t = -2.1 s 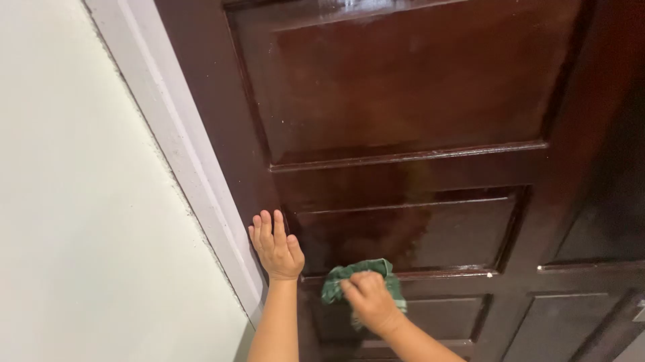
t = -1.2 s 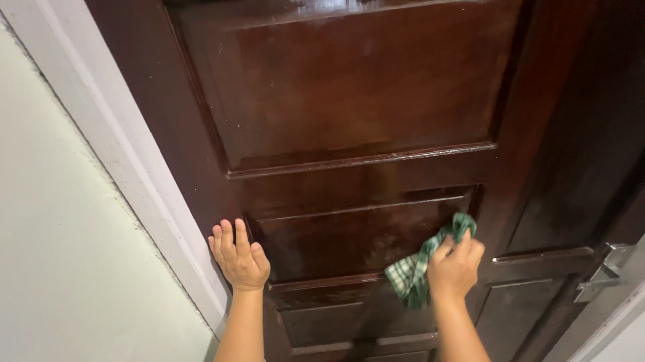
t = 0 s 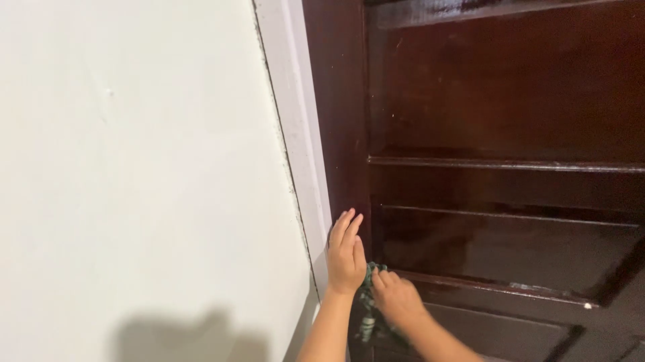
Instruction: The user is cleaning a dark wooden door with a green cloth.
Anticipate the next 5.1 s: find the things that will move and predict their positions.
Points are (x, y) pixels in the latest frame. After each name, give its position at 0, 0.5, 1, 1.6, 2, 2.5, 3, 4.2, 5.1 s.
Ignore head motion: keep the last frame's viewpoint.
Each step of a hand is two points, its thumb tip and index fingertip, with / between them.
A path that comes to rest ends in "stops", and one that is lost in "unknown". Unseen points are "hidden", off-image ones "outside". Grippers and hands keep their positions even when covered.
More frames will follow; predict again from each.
green checked cloth: (370, 297) (351, 239) (332, 192) (331, 187) (341, 101) (363, 210) (345, 110) outside outside
left hand: (356, 238)/(359, 216) (333, 288)/(336, 276) (344, 289)/(344, 283) (359, 296)/(343, 280) (356, 268)/(341, 251) (360, 264)/(339, 245) (353, 262)/(333, 243) (453, 246)/(430, 218) (458, 248)/(435, 218)
right hand: (375, 290)/(376, 270) (361, 239)/(349, 220) (329, 174)/(325, 158) (324, 169)/(317, 145) (314, 79)/(308, 51) (334, 213)/(330, 194) (350, 87)/(347, 54) outside outside

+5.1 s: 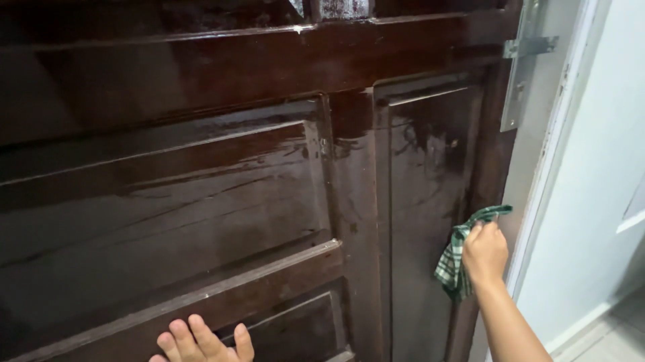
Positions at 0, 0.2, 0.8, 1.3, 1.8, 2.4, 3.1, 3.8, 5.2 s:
green checked cloth: (462, 251) (470, 188) (390, 148) (474, 140) (461, 303) (506, 152) (473, 253) (423, 141) (400, 178)
left hand: (239, 328)/(192, 316) (237, 329)/(189, 316) (234, 325)/(186, 314) (242, 331)/(194, 317) (243, 330)/(192, 322) (243, 337)/(194, 323) (239, 336)/(191, 324) (241, 336)/(192, 327) (239, 342)/(193, 332)
right hand: (478, 224)/(482, 230) (490, 168)/(492, 168) (364, 124)/(366, 113) (495, 100)/(493, 95) (471, 285)/(470, 278) (528, 125)/(538, 103) (494, 236)/(497, 231) (445, 95)/(444, 101) (388, 142)/(380, 136)

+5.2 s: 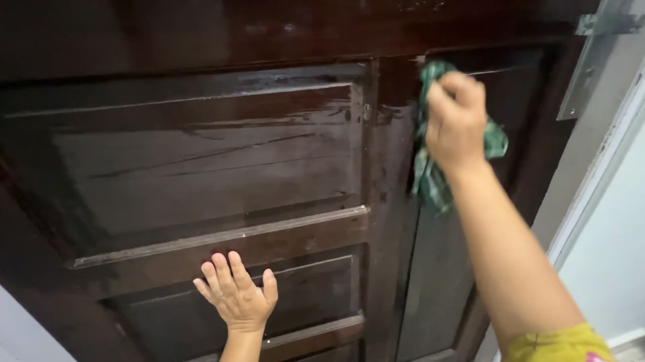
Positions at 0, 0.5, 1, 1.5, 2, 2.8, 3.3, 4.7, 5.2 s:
green checked cloth: (443, 136) (431, 204) (423, 289) (453, 114) (432, 306) (462, 111) (461, 262) (490, 213) (475, 282)
left hand: (267, 269)/(230, 253) (264, 265)/(229, 249) (267, 267)/(229, 251) (266, 270)/(227, 254) (271, 266)/(232, 250) (269, 267)/(233, 250) (272, 265)/(231, 249) (360, 262)/(350, 236) (363, 261)/(351, 235)
right hand: (437, 96)/(429, 89) (423, 183)/(420, 168) (427, 267)/(425, 257) (484, 60)/(507, 38) (449, 292)/(468, 289) (459, 88)/(477, 59) (468, 245)/(494, 239) (502, 201)/(532, 199) (486, 270)/(504, 273)

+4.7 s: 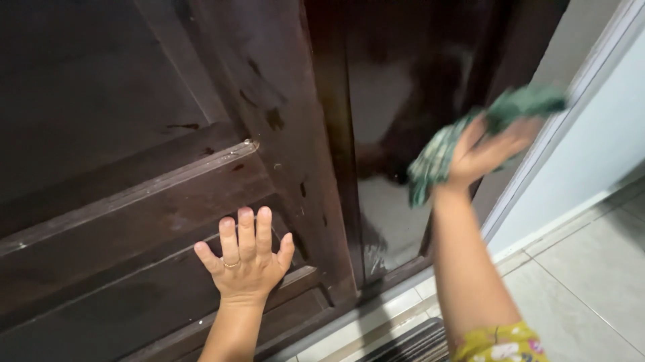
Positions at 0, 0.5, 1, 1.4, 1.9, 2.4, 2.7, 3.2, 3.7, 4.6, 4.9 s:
green checked cloth: (464, 136) (444, 209) (427, 263) (431, 212) (417, 248) (403, 279) (356, 315) (350, 273) (350, 264) (342, 259) (362, 231)
left hand: (288, 233)/(263, 207) (292, 231)/(264, 204) (297, 228)/(270, 201) (297, 229)/(272, 202) (295, 222)/(270, 196) (299, 222)/(277, 194) (297, 218)/(273, 191) (293, 225)/(271, 200) stops
right hand: (482, 116)/(526, 108) (457, 196)/(477, 195) (447, 230)/(446, 228) (453, 196)/(461, 194) (421, 240)/(436, 233) (405, 270)/(409, 271) (365, 292)/(368, 286) (357, 242)/(366, 237) (361, 238)/(367, 233) (358, 227)/(361, 227) (378, 215)/(384, 207)

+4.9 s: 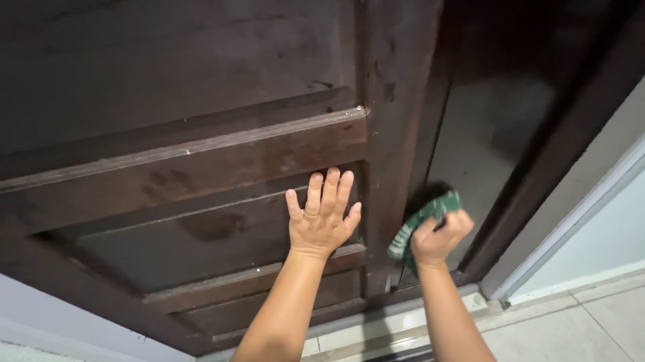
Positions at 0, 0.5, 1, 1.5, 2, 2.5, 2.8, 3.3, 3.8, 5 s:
green checked cloth: (415, 226) (403, 282) (414, 230) (425, 221) (402, 301) (382, 213) (347, 234) (96, 279) (353, 209) (192, 286)
left hand: (357, 201)/(348, 172) (358, 193)/(346, 164) (359, 197)/(350, 168) (357, 196)/(349, 168) (358, 200)/(350, 171) (231, 260)/(165, 245) (200, 270)/(110, 261) (173, 318)/(114, 309) (176, 321)/(125, 303) (155, 332)/(143, 294)
right hand: (436, 215)/(444, 207) (427, 275)/(432, 279) (436, 207)/(448, 206) (413, 213)/(416, 203) (407, 291)/(408, 281) (383, 196)/(368, 189) (304, 205)/(298, 206) (38, 262)/(37, 265) (364, 171)/(368, 183) (164, 314)/(157, 302)

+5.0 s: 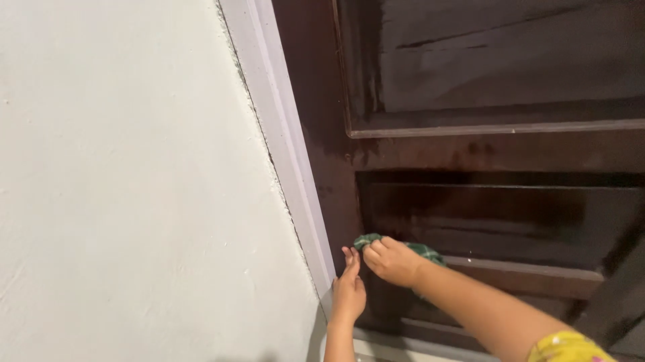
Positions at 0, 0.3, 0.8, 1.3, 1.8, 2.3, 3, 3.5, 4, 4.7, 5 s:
green checked cloth: (401, 250) (386, 211) (375, 236) (568, 295) (439, 262) (440, 279) (464, 276) (415, 280) (560, 294) (546, 290) (563, 268)
left hand: (357, 278)/(354, 246) (355, 280)/(353, 246) (355, 277)/(354, 244) (355, 277)/(350, 241) (355, 277)/(352, 241) (365, 270)/(352, 240) (364, 268)/(361, 248) (366, 269)/(362, 248) (387, 270)/(384, 248) (385, 273)/(385, 248) (382, 275)/(384, 246)
right hand: (376, 264)/(372, 253) (371, 193)/(368, 184) (370, 259)/(369, 251) (579, 286)/(567, 265) (427, 261)/(422, 251) (441, 271)/(438, 260) (458, 263)/(455, 253) (417, 271)/(412, 253) (571, 284)/(566, 264) (568, 272)/(570, 262) (586, 239)/(588, 235)

